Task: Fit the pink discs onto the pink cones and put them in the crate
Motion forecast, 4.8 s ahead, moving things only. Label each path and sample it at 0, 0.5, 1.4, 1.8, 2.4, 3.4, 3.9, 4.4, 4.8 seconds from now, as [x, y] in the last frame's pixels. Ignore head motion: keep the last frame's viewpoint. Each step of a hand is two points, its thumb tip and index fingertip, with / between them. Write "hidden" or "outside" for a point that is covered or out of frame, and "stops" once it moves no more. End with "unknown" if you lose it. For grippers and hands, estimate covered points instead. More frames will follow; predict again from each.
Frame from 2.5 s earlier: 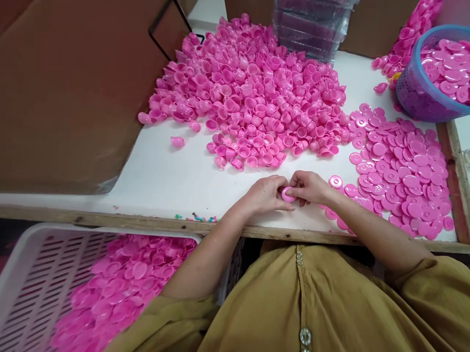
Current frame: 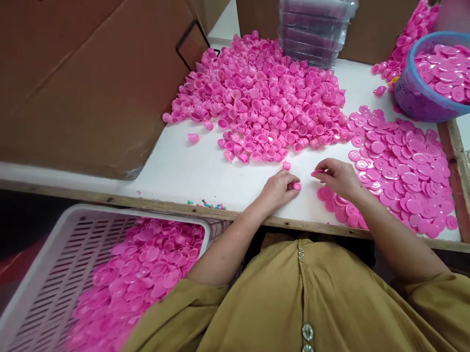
pink disc: [318, 174] [300, 188] [296, 191] [295, 184] hidden hidden hidden hidden hidden
pink disc: hidden hidden hidden hidden [352, 156] [294, 181] [286, 183] [287, 182] [188, 219]
pink cone: [286, 166] [286, 166] [286, 166] [286, 166] [286, 166] [286, 180] hidden hidden hidden
left hand: [297, 188]/[300, 185] [301, 190]/[298, 186] [298, 199]/[295, 191] [297, 193]/[294, 187] [157, 239]/[150, 233] [289, 184]/[289, 181] [290, 189]/[287, 186] [291, 188]/[284, 186] [196, 217]/[190, 217]
right hand: [314, 175]/[316, 174] [295, 185]/[303, 185] [292, 189]/[302, 186] [290, 190]/[300, 183] [351, 158]/[356, 152] [289, 179]/[298, 178] [282, 183]/[292, 180] [279, 183]/[291, 181] [366, 149]/[372, 135]

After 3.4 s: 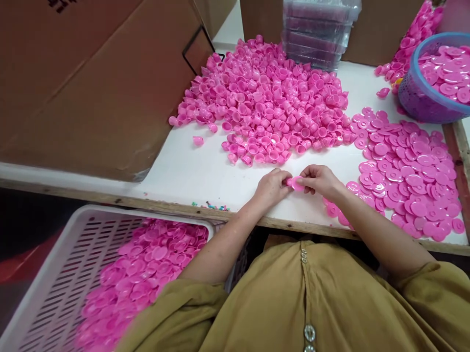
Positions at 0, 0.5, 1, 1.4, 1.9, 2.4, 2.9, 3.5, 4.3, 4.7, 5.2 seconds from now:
pink disc: [297, 183] [290, 184] [290, 184] [193, 219] hidden hidden hidden hidden hidden hidden hidden
pink disc: hidden hidden hidden hidden [346, 165] [342, 170] [339, 170] [301, 186] [298, 183] [205, 220] hidden
pink disc: hidden hidden hidden hidden hidden hidden hidden hidden hidden [348, 164] [339, 170]
pink cone: hidden hidden hidden hidden hidden [282, 150] [298, 188] [298, 187] hidden hidden hidden
left hand: [292, 185]/[292, 182] [293, 191]/[290, 188] [294, 190]/[288, 187] [201, 218]/[195, 218] [272, 164]/[269, 153] [282, 160]/[282, 156] [296, 182]/[298, 180] [299, 192]/[300, 186] [301, 191]/[298, 185] [212, 225]/[215, 217] [276, 170]/[278, 164]
right hand: [293, 180]/[302, 180] [286, 184]/[295, 181] [283, 184]/[294, 183] [370, 150]/[375, 137] [346, 167]/[344, 166] [342, 169]/[338, 166] [335, 170]/[336, 169] [296, 185]/[304, 184] [293, 187]/[302, 182] [343, 164]/[347, 160] [335, 167]/[337, 165]

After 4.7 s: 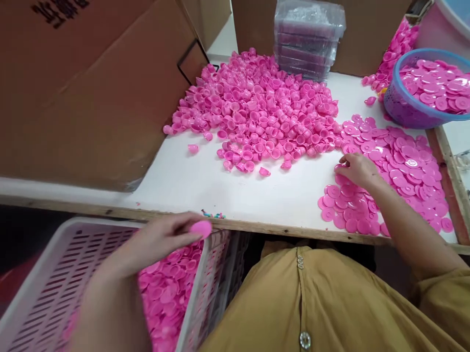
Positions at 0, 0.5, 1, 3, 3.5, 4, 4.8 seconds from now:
pink disc: [341, 168] [332, 174] [302, 191] [181, 244] hidden hidden hidden
pink disc: hidden hidden hidden hidden [340, 172] [294, 186] [281, 186]
pink cone: [286, 165] [286, 165] [286, 165] [286, 165] [288, 157] [282, 188] hidden
left hand: [208, 234]/[210, 226] [271, 176]/[273, 170] [288, 191]/[290, 191] [192, 244]/[191, 235] [286, 167]/[295, 162] [284, 193]/[286, 187] [284, 193]/[279, 191]
right hand: [336, 168]/[339, 164] [328, 171]/[330, 169] [298, 189]/[304, 188] [346, 171]/[348, 165] [339, 171]/[338, 172] [289, 185]/[297, 184] [278, 189]/[285, 184]

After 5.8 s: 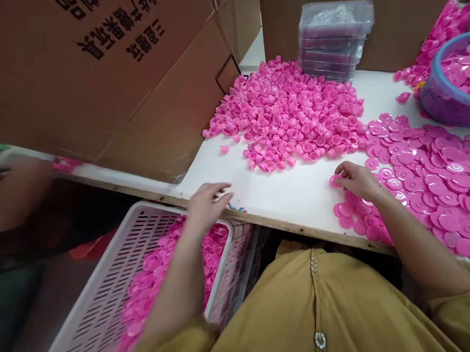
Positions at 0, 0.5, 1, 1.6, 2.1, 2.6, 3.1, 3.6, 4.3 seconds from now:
pink disc: [336, 181] [329, 180] [321, 192] [313, 189] [316, 187] [308, 193] hidden hidden hidden
pink disc: hidden hidden hidden hidden hidden hidden hidden [365, 162] [298, 191]
pink cone: hidden [303, 183] [315, 186] hidden hidden hidden hidden hidden hidden
left hand: [232, 193]/[231, 187] [299, 183]/[297, 187] [306, 191]/[314, 182] [318, 191]/[314, 188] [323, 190]/[313, 187] [310, 194]/[309, 192] [213, 218]/[211, 217] [294, 179]/[296, 176] [303, 195]/[299, 192]
right hand: [336, 180]/[336, 177] [327, 179]/[327, 175] [321, 192]/[321, 191] [312, 188]/[319, 185] [313, 190]/[322, 186] [333, 171]/[336, 172] [368, 160]/[368, 162] [364, 160]/[365, 159] [292, 189]/[302, 185]

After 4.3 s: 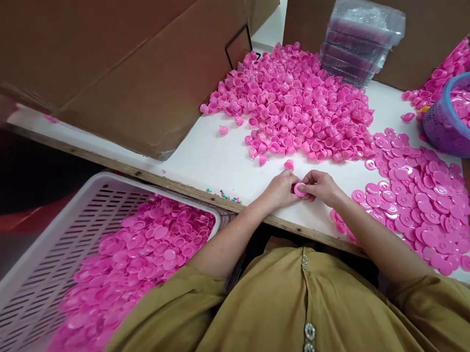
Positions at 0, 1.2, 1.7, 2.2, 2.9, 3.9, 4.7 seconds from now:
pink disc: hidden hidden hidden [369, 184] [365, 184] [316, 189] [187, 212]
pink cone: [289, 164] [289, 164] [289, 164] [289, 164] [305, 183] hidden hidden
left hand: [303, 194]/[300, 191] [299, 195]/[296, 188] [299, 199]/[290, 200] [189, 211]/[182, 206] [310, 186]/[309, 179] [319, 193]/[311, 191] [194, 218]/[194, 210]
right hand: [295, 187]/[304, 185] [296, 191]/[303, 187] [359, 179]/[362, 178] [367, 181]/[369, 179] [363, 181]/[365, 182] [310, 193]/[318, 189] [335, 216]/[329, 205]

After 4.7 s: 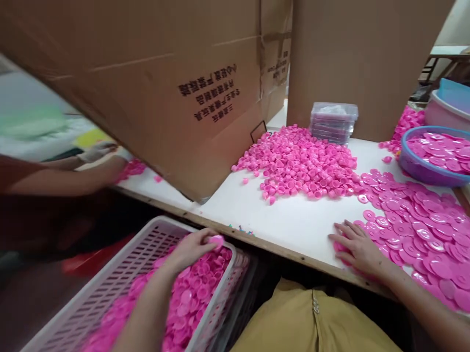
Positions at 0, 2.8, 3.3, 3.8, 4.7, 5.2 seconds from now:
left hand: [220, 245]/[220, 241] [206, 286]/[198, 273] unknown

